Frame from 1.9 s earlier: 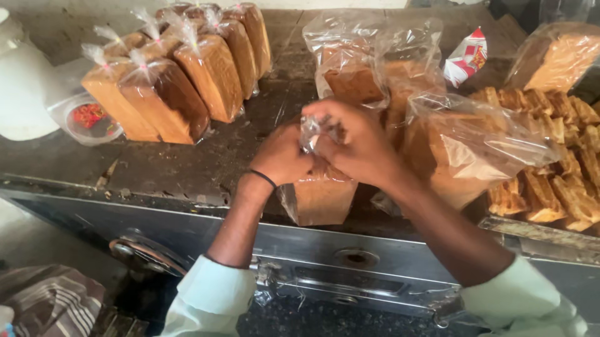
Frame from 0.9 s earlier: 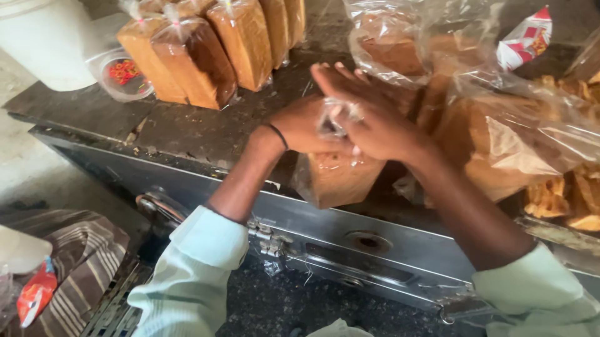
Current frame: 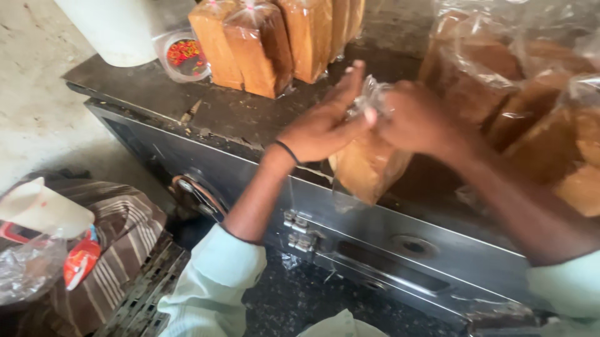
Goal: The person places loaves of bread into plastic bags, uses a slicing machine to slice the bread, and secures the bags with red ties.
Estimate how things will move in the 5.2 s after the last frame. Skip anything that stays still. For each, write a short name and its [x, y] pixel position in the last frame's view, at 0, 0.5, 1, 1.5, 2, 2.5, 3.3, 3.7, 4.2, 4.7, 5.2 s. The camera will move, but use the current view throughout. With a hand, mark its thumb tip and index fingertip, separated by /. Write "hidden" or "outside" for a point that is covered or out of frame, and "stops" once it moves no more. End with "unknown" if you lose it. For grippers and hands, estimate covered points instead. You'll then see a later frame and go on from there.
bagged golden bread loaf: [370, 161] [350, 224] [313, 281] [305, 238] [263, 197] [249, 179] [346, 130] [359, 139] [367, 142] [373, 147] [369, 148]
red rubber band: hidden hidden hidden hidden hidden hidden [398, 73] [425, 74] [425, 77] [433, 100] [405, 110]
left hand: [367, 109]/[357, 62] [312, 210]/[350, 160] [334, 250]/[367, 215] [312, 222]/[340, 189] [270, 183]/[284, 152] [257, 149]/[280, 124] [363, 85]/[377, 70] [379, 94]/[399, 78] [388, 91]/[402, 76] [401, 111]/[412, 79] [404, 75]/[432, 40]
right hand: [378, 121]/[370, 117] [330, 186]/[291, 152] [297, 245]/[237, 201] [254, 141]/[239, 129] [215, 96]/[209, 89] [205, 90]/[204, 88] [391, 78]/[389, 74] [402, 90]/[396, 84] [415, 84]/[405, 81] [423, 114]/[408, 115] [386, 113]/[399, 94]

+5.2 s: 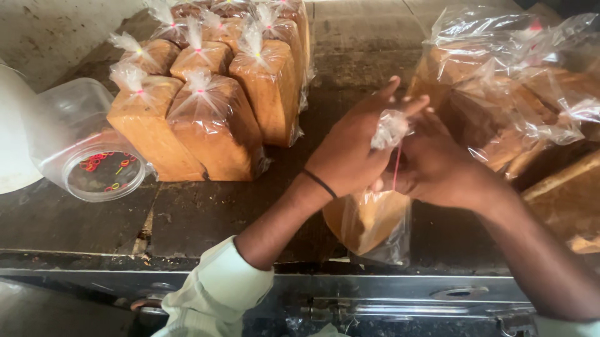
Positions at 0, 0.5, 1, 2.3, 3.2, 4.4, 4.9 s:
bagged golden bread loaf: [368, 211] [370, 215] [364, 209] [363, 213] [362, 210] [335, 203] [322, 204]
red rubber band: [397, 167] [380, 161] [363, 155] hidden [343, 185] [355, 117] [327, 137]
left hand: [391, 133]/[415, 99] [422, 140]/[432, 102] [327, 106]/[373, 121] [341, 194]/[336, 202] [297, 209]/[299, 219] [329, 143]/[331, 127] [319, 125]/[314, 75]
right hand: [379, 171]/[386, 149] [359, 172]/[347, 138] [366, 189]/[329, 168] [359, 157]/[343, 154] [351, 170]/[348, 165] [361, 112]/[361, 117] [327, 148]/[332, 106]

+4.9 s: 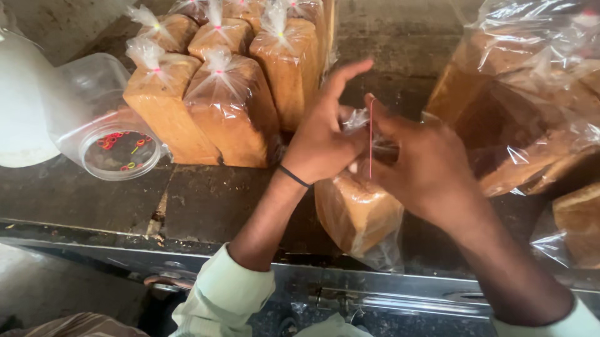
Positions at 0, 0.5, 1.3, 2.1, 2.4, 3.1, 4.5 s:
bagged golden bread loaf: [359, 206] [370, 196] [375, 194] [375, 186] [377, 179] [349, 128] hidden
red rubber band: [371, 139] [402, 135] [419, 99] [389, 124] [391, 139] [359, 69] hidden
left hand: [365, 126]/[366, 73] [380, 135]/[389, 137] [396, 119]/[400, 107] [362, 116]/[353, 79] [385, 232]/[329, 166] [310, 192]/[296, 146] [255, 277]/[255, 234]
right hand: [370, 149]/[380, 106] [399, 115]/[402, 109] [420, 103]/[418, 109] [397, 114]/[395, 105] [416, 152]/[394, 111] [372, 123]/[415, 72] [260, 113]/[255, 100]

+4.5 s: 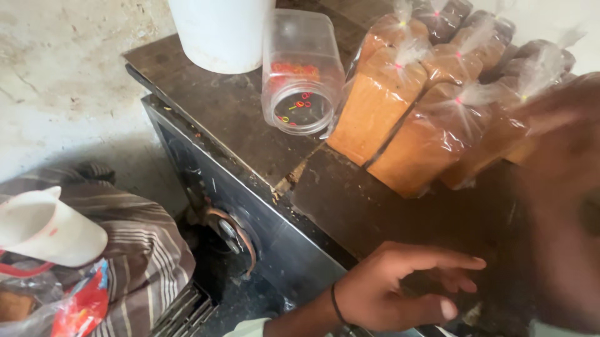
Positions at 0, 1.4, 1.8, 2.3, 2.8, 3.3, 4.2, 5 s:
red rubber band: hidden hidden hidden [458, 217] [557, 305] outside outside outside
left hand: [456, 314]/[465, 270] [408, 314]/[423, 277] [396, 306]/[412, 266] [454, 243]/[454, 230] [550, 305]/[536, 307] outside outside outside
right hand: [525, 149]/[534, 135] [329, 121]/[328, 112] [331, 123]/[331, 113] [462, 223]/[458, 225] [568, 314]/[566, 317] outside outside outside

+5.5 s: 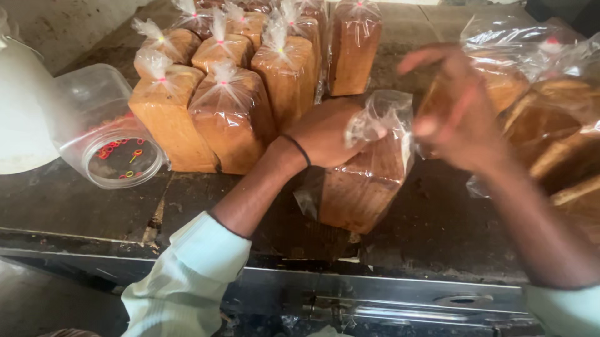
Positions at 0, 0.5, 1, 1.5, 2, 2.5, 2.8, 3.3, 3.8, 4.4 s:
bagged dark-crusted bread loaf: [364, 178] [357, 189] [366, 191] [345, 196] [356, 183] [336, 187] [336, 186] [343, 175] [333, 173] [327, 180]
red rubber band: [461, 108] [421, 121] [381, 135] [380, 161] [360, 148] [344, 138] [336, 133] [371, 97] [340, 126] [337, 129]
left hand: [376, 140]/[366, 137] [412, 131]/[436, 101] [334, 87]/[363, 101] [322, 126]/[350, 138] [339, 172]/[347, 164] [363, 185]/[379, 193] [340, 123]/[336, 104] [362, 111]/[361, 99] [336, 99]/[329, 74] [326, 117]/[346, 110]
right hand: [381, 122]/[388, 103] [357, 138]/[357, 136] [362, 152]/[323, 134] [348, 179]/[323, 186] [363, 146]/[350, 135] [364, 133]/[358, 106] [343, 130]/[339, 125] [375, 102]/[369, 87] [344, 109]/[346, 106] [340, 112]/[343, 111]

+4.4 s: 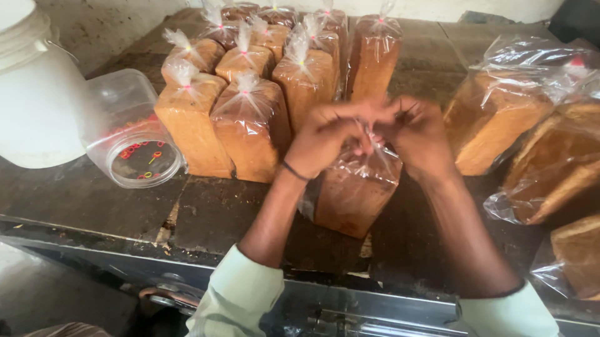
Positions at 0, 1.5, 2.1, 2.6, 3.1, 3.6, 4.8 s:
bagged dark-crusted bread loaf: [356, 187] [362, 185] [361, 164] [370, 83] [377, 96] [349, 87] [349, 87]
red rubber band: [375, 139] [361, 123] [366, 131] [382, 42] [384, 52] [344, 45] [344, 45]
left hand: [360, 125]/[381, 119] [354, 109]/[342, 83] [351, 192]/[330, 135] [336, 229]/[338, 170] [310, 256]/[312, 201] [301, 261]/[304, 207] [218, 292]/[241, 236]
right hand: [374, 121]/[378, 120] [375, 123]/[368, 120] [361, 204]/[366, 183] [370, 102]/[390, 73] [377, 111]/[404, 84] [201, 185]/[193, 178] [192, 142]/[194, 138]

